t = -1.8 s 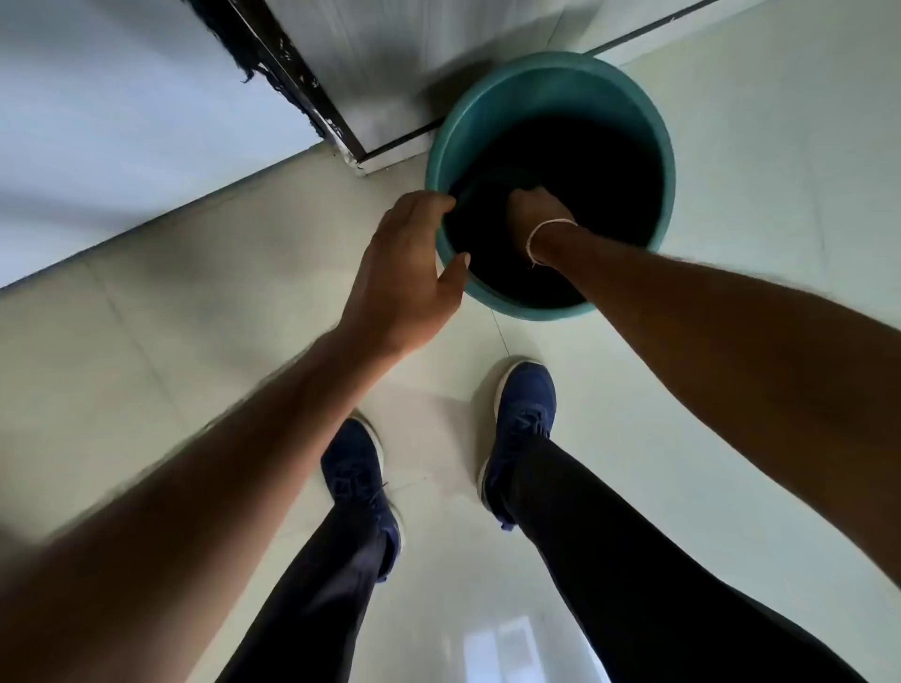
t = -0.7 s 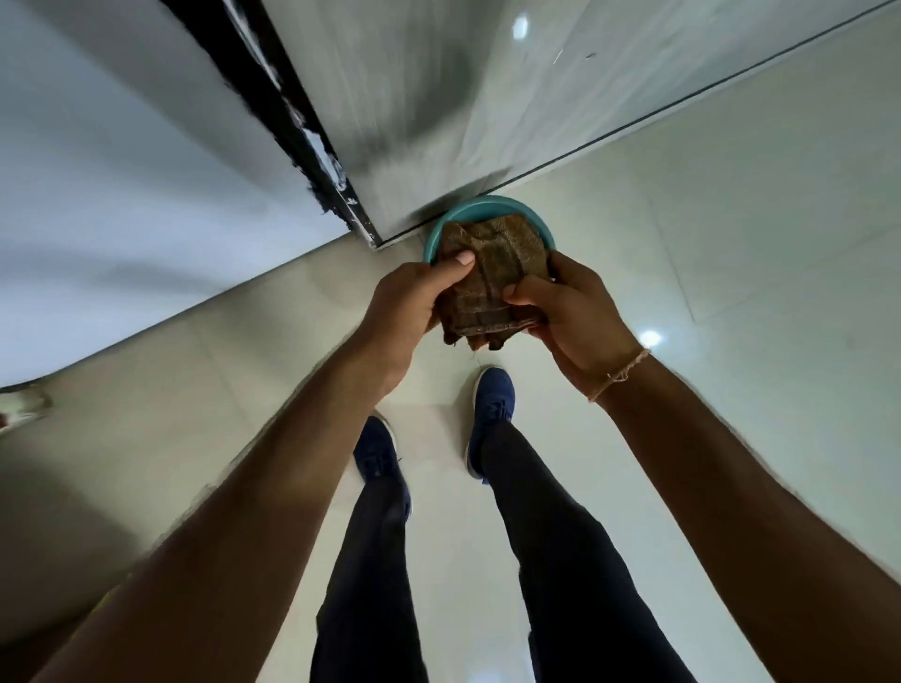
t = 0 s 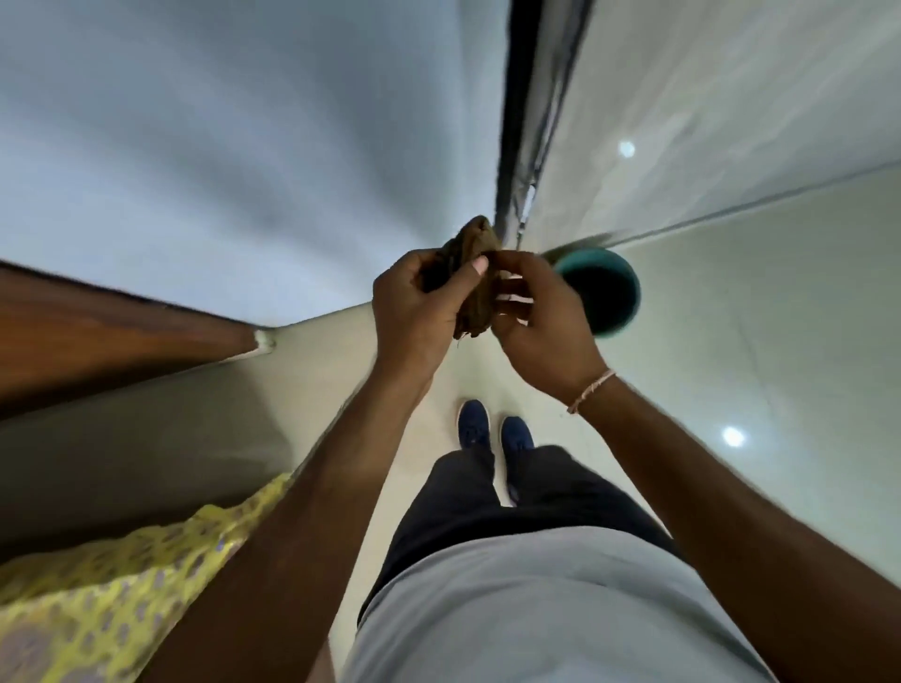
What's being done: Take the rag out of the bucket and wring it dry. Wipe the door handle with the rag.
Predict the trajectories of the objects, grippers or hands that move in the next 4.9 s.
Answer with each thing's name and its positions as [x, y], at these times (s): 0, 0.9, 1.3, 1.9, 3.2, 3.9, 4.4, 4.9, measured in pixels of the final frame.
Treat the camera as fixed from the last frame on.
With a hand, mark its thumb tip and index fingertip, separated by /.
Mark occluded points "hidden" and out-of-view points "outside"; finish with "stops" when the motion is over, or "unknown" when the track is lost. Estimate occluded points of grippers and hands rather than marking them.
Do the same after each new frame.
brown rag: [473, 276] outside outside outside outside outside outside outside
left hand: [481, 259]/[467, 264] outside outside outside outside outside outside outside
right hand: [499, 312]/[492, 266] outside outside outside outside outside outside outside

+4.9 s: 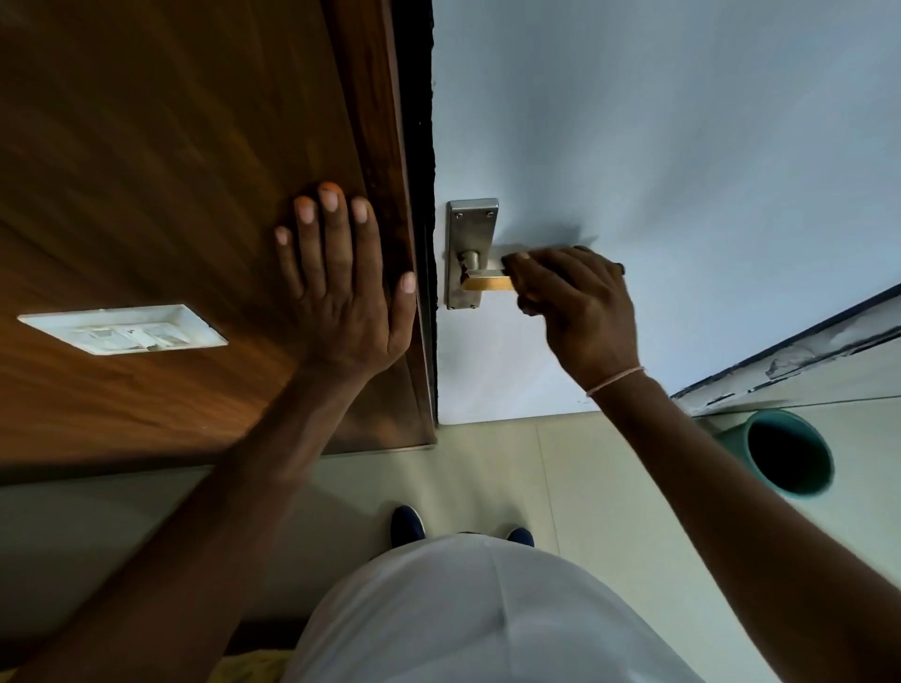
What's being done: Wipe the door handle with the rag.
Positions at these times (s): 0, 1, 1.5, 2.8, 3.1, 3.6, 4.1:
brown rag: [524, 289] [473, 281] [507, 276] [462, 279] [474, 275] [543, 278] [532, 345]
right hand: [534, 280]/[525, 250] [493, 272]/[474, 246] [524, 279]/[518, 270] [468, 278]/[473, 253] [496, 277]/[502, 250] [553, 283]/[567, 258] [553, 353]/[529, 331]

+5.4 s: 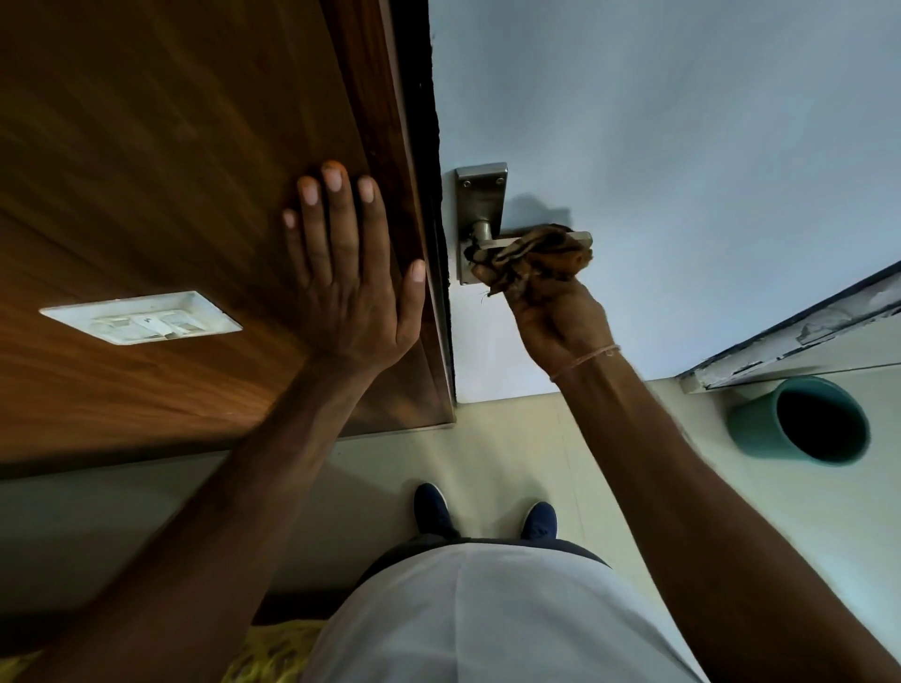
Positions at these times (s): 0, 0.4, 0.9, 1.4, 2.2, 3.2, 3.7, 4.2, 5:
brown rag: [532, 258] [529, 247] [518, 252] [512, 254] [562, 234] [472, 255] [473, 253] [471, 248] [469, 246]
left hand: [405, 255]/[347, 182] [407, 252]/[347, 179] [394, 235]/[321, 165] [396, 232]/[320, 168] [398, 231]/[320, 166] [393, 228]/[314, 168] [395, 230]/[318, 167] [394, 234]/[320, 170] [394, 236]/[327, 168]
right hand: [520, 289]/[523, 252] [521, 268]/[522, 244] [508, 268]/[515, 249] [505, 273]/[506, 247] [572, 261]/[565, 236] [489, 250]/[468, 224] [507, 251]/[492, 213] [484, 246]/[475, 233] [480, 248]/[469, 249]

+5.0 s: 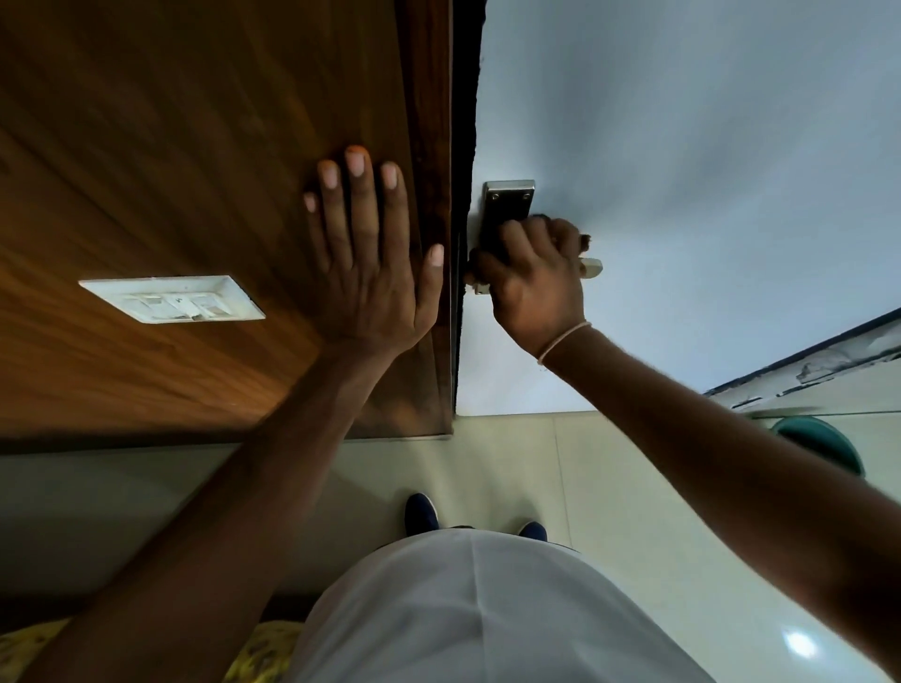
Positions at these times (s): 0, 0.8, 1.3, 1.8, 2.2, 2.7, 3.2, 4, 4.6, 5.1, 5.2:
brown rag: [490, 256] [520, 262] [540, 259] [517, 257] [542, 264] [557, 266] [562, 317] [504, 288] [583, 291] [563, 261] [572, 257]
right hand: [500, 258]/[489, 259] [530, 262]/[557, 256] [555, 239]/[572, 227] [522, 265]/[534, 243] [537, 273]/[553, 242] [552, 280]/[565, 273] [577, 288]/[570, 291] [527, 299]/[525, 265] [601, 289]/[594, 256] [520, 272]/[503, 250] [562, 271]/[545, 244]

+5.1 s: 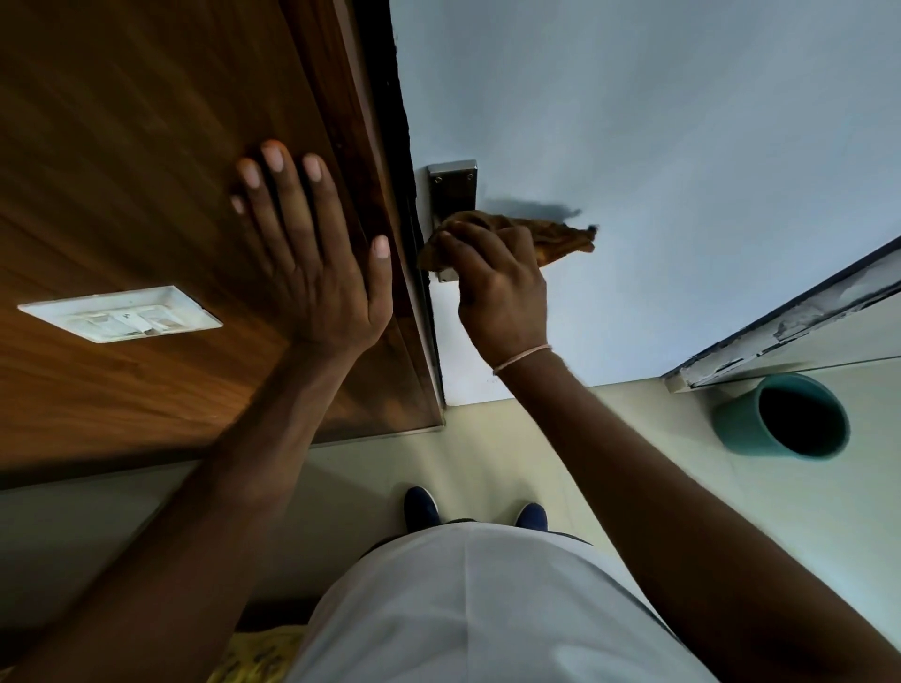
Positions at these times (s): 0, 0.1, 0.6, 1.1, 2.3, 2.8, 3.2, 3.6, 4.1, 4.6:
brown rag: [514, 239] [523, 234] [521, 239] [449, 243] [450, 250] [463, 245] [542, 251] [501, 288] [531, 262] [516, 260]
right hand: [472, 255]/[453, 233] [515, 250]/[495, 224] [448, 243]/[439, 239] [455, 242]/[445, 230] [466, 242]/[467, 212] [471, 253]/[485, 235] [537, 254]/[535, 238] [528, 267]/[521, 264] [531, 273]/[525, 237] [524, 269]/[518, 230]

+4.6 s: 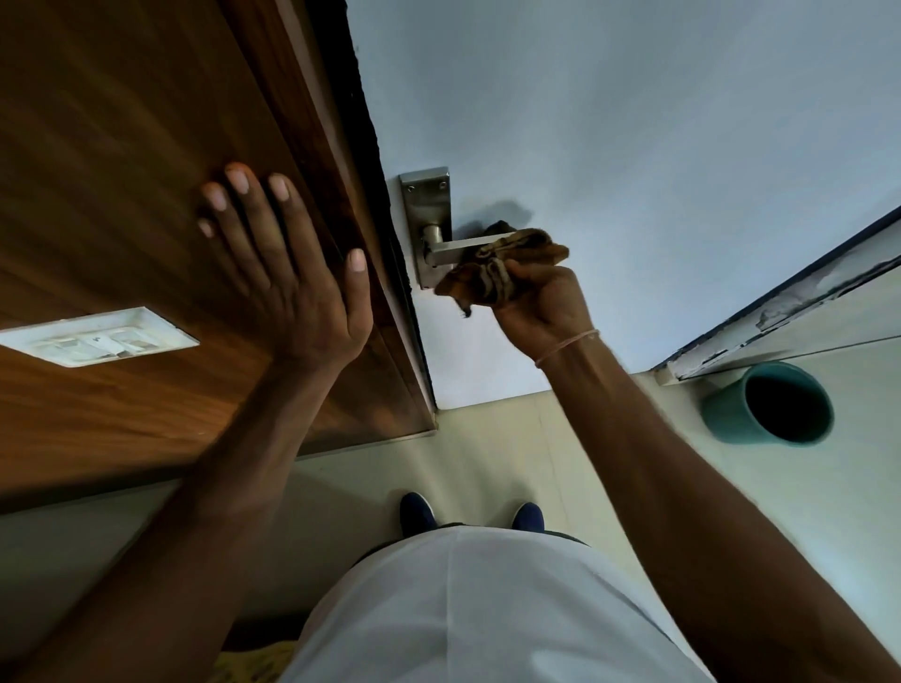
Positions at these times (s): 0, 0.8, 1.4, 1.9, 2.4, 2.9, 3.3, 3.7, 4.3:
brown rag: [496, 265] [443, 255] [498, 285] [471, 275] [453, 272] [422, 265] [486, 274] [545, 221] [453, 226]
right hand: [503, 273]/[495, 234] [468, 264]/[461, 236] [498, 293]/[491, 278] [470, 281]/[456, 259] [456, 295]/[432, 260] [427, 286]/[407, 260] [471, 278]/[471, 251] [536, 235]/[529, 236] [443, 277]/[423, 259]

